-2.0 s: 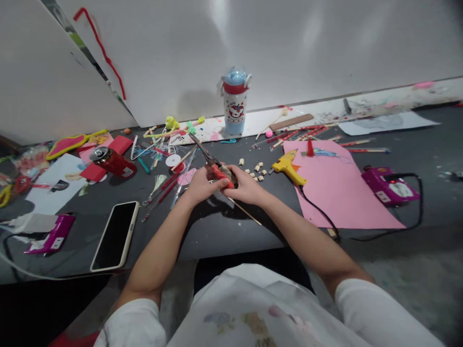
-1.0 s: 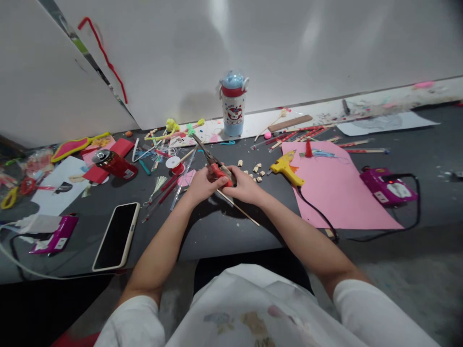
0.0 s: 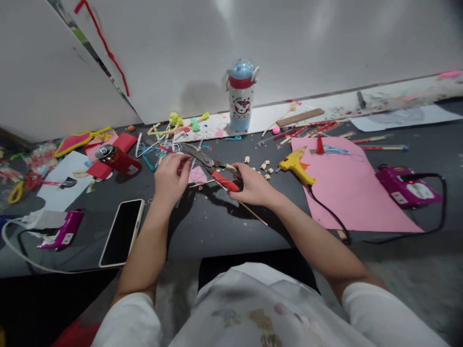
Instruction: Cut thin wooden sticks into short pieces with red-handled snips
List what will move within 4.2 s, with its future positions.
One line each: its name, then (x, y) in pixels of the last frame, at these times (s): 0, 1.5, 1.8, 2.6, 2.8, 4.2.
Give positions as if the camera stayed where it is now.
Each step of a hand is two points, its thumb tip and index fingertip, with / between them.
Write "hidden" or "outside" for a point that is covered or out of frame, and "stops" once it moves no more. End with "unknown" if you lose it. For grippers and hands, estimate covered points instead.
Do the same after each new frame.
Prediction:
left hand: (189, 163)/(190, 160) (194, 166)/(191, 166) (225, 175)/(218, 165) (235, 178)/(226, 166) (235, 178)/(226, 166) (191, 166)/(196, 169)

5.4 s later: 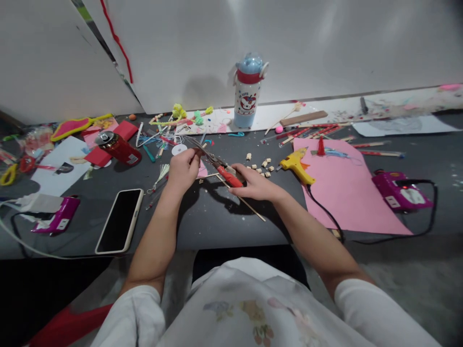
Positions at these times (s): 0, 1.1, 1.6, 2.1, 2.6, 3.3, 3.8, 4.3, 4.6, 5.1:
red-handled snips: (221, 168) (218, 169) (219, 169) (226, 168) (225, 164) (230, 157) (232, 148) (222, 158) stops
thin wooden stick: (198, 149) (196, 155) (195, 155) (198, 153) (191, 163) (193, 155) (195, 158) (195, 143) stops
left hand: (198, 155)/(200, 164) (198, 160)/(198, 164) (198, 159)/(199, 164) (198, 156)/(201, 161) (188, 146)/(197, 156) (174, 138)/(192, 151) (202, 150)/(207, 159) (234, 169)/(233, 170) stops
right hand: (229, 190)/(227, 173) (233, 192)/(229, 164) (231, 192)/(227, 167) (234, 186)/(229, 174) (235, 183)/(230, 177) (240, 177)/(235, 173) (239, 171)/(235, 170) (224, 181)/(224, 174) stops

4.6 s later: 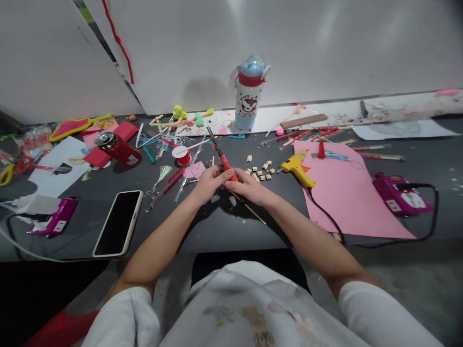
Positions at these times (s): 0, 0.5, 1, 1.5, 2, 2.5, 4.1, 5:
red-handled snips: (224, 160) (224, 160) (221, 162) (217, 167) (219, 168) (219, 169) (220, 165) (241, 151)
left hand: (235, 172)/(233, 174) (235, 171)/(232, 175) (199, 155)/(198, 150) (191, 160)/(197, 164) (192, 159)/(196, 166) (197, 157)/(200, 164) (236, 172)/(231, 174) (225, 158)/(222, 161)
right hand: (225, 183)/(225, 178) (225, 183)/(225, 178) (228, 186)/(232, 166) (230, 194)/(230, 165) (229, 194)/(229, 168) (228, 192)/(228, 172) (224, 186)/(225, 179) (238, 164)/(240, 167)

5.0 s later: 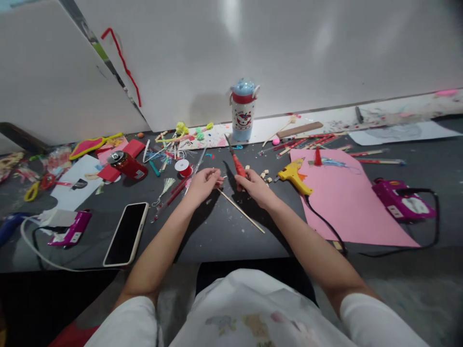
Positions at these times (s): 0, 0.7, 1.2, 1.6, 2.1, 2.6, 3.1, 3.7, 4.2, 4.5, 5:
red-handled snips: (237, 163) (246, 157) (248, 154) (247, 157) (246, 158) (252, 155) (247, 157) (244, 159) (238, 165) (240, 164) (228, 172)
left hand: (222, 170)/(221, 173) (216, 129)/(213, 130) (217, 133)/(214, 130) (218, 134)/(213, 130) (218, 134)/(213, 132) (234, 155)/(229, 159) (238, 172)/(236, 173) (195, 139)/(192, 140) (180, 155)/(172, 157) (175, 150)/(171, 154) (218, 170)/(217, 175)
right hand: (235, 175)/(238, 177) (242, 166)/(244, 169) (244, 164)/(246, 167) (242, 166)/(244, 167) (241, 166)/(244, 168) (247, 162)/(249, 165) (243, 166)/(245, 167) (240, 170)/(244, 172) (237, 174)/(240, 176) (238, 173)/(241, 174) (229, 185)/(232, 180)

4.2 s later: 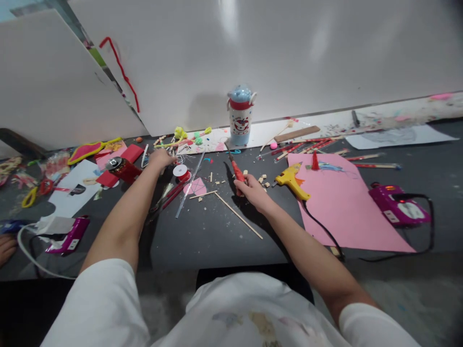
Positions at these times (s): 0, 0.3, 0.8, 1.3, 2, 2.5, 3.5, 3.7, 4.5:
red-handled snips: (237, 171) (238, 170) (226, 178) (223, 178) (220, 182) (220, 182) (225, 186) (228, 187) (236, 177)
thin wooden stick: hidden hidden (214, 170) (210, 175) (205, 175) (205, 179) (217, 183) (220, 182) (209, 185)
left hand: (179, 159)/(171, 162) (173, 155)/(170, 159) (215, 177)/(215, 181) (214, 182)/(214, 190) (211, 183)/(211, 190) (211, 183)/(212, 191) (219, 191)/(221, 198) (220, 191)/(221, 199) (207, 195)/(206, 196)
right hand: (235, 180)/(238, 181) (236, 179)/(239, 180) (227, 191)/(231, 185) (231, 184)/(229, 184) (231, 186)/(225, 183) (230, 187)/(226, 184) (230, 191)/(231, 190) (229, 190)/(233, 194) (235, 181)/(240, 190)

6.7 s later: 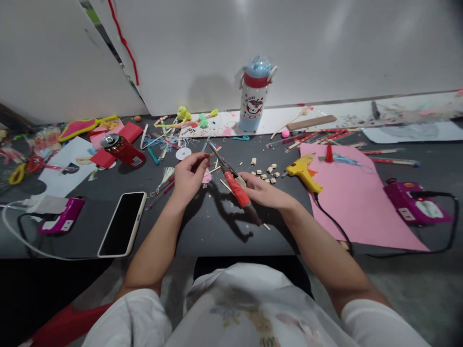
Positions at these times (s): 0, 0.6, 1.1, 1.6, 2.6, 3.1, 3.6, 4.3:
red-handled snips: (231, 180) (232, 179) (233, 180) (229, 181) (230, 181) (231, 181) (246, 165) (244, 163)
left hand: (208, 160)/(210, 157) (209, 162)/(211, 159) (205, 159)/(208, 154) (206, 160)/(208, 155) (210, 163)/(211, 160) (209, 161)/(210, 159) (236, 183)/(234, 172) (244, 201)/(240, 168)
right hand: (235, 188)/(233, 186) (235, 188)/(232, 185) (236, 186)/(235, 186) (235, 189)/(232, 189) (241, 191)/(234, 189) (235, 195)/(232, 189) (247, 178)/(240, 173) (243, 176)/(239, 170)

